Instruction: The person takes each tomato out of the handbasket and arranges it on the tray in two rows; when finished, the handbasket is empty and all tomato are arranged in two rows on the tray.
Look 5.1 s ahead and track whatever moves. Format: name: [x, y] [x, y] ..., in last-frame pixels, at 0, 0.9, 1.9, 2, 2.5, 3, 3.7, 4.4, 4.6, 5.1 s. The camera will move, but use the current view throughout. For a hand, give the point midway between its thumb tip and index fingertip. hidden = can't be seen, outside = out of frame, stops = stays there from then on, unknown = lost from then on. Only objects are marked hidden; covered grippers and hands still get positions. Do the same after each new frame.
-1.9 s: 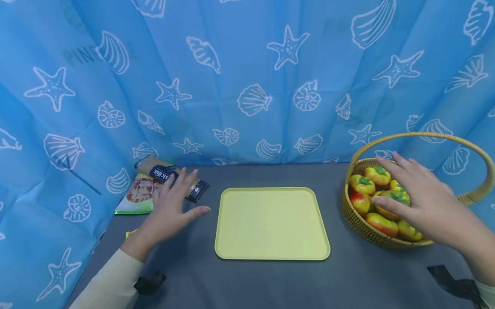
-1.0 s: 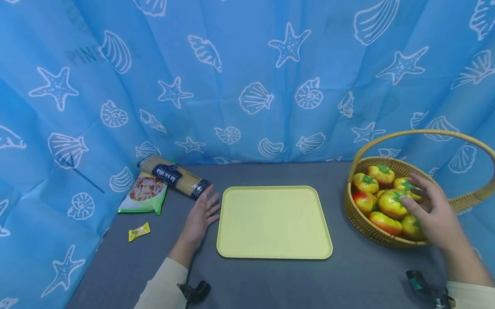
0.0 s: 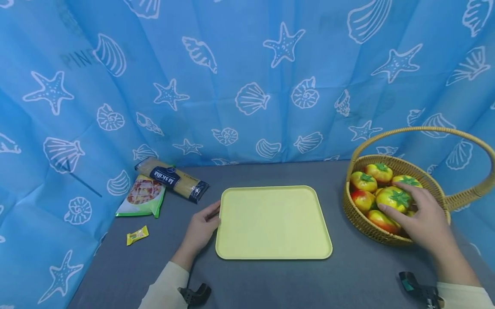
yellow-red tomato: [393, 200] [369, 199] [287, 206] [281, 205] [262, 202] [253, 196] [234, 193] stops
right hand: [394, 194] [370, 193] [287, 205] [281, 206] [264, 201] [253, 196] [236, 192] [234, 192] [236, 190] [242, 183]

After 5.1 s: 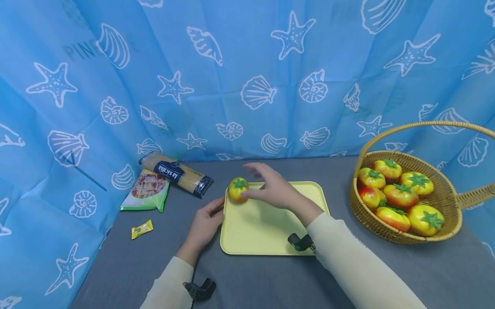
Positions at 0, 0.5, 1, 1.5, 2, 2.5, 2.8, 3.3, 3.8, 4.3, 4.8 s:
yellow-red tomato: [371, 198] [371, 198] [371, 198] [371, 198] [371, 198] [371, 198] [371, 198] [371, 196] [371, 195] [374, 193] [382, 184]
right hand: [248, 179] [271, 170] [304, 173] [348, 169] [394, 164] [406, 168] [397, 173] [370, 191] [369, 193] [374, 189] [386, 179]

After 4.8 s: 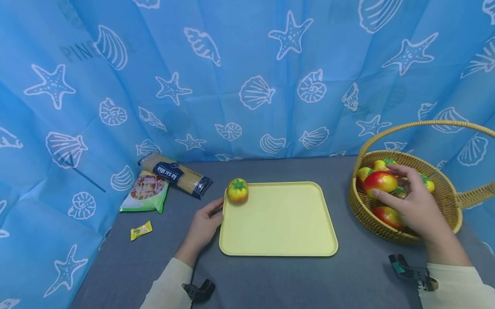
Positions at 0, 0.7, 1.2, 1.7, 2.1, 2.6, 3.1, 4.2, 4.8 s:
yellow-red tomato: [381, 184] [366, 183] [337, 191] [315, 190] [299, 185] [281, 182] [267, 186] [258, 187] [259, 187]
right hand: [385, 179] [367, 183] [340, 191] [318, 189] [302, 183] [283, 182] [269, 186] [263, 182] [273, 173]

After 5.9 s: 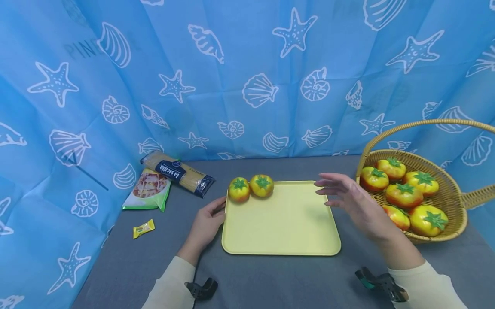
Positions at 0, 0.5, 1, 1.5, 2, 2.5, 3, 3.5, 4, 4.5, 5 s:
yellow-red tomato: [396, 218] [396, 218] [396, 218] [396, 218] [390, 214] [384, 207] [384, 202] [382, 201] [378, 199] [358, 200] [332, 208]
right hand: [337, 178] [383, 175] [413, 171] [402, 178] [386, 194] [383, 197] [386, 194] [386, 191] [381, 191] [364, 196] [333, 206]

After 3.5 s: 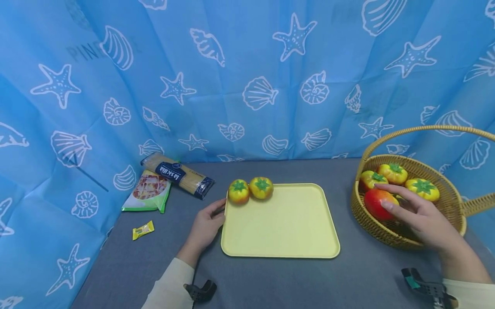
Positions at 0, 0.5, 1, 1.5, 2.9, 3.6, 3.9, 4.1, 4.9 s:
yellow-red tomato: [381, 203] [376, 202] [357, 202] [331, 210] [295, 190] [287, 188] stops
right hand: [385, 194] [380, 193] [363, 198] [332, 208] [295, 190] [290, 189] [288, 187] [288, 187] [295, 177]

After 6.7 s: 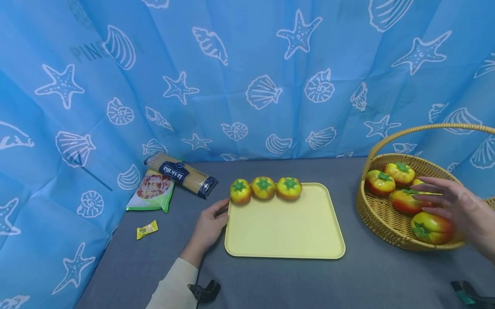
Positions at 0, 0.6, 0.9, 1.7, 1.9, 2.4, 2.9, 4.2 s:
yellow-red tomato: [432, 227] [419, 230] [408, 227] [390, 216] [388, 213] [388, 207] [389, 201] [338, 197]
right hand: [434, 183] [419, 197] [406, 207] [386, 213] [384, 210] [389, 203] [391, 196] [340, 197]

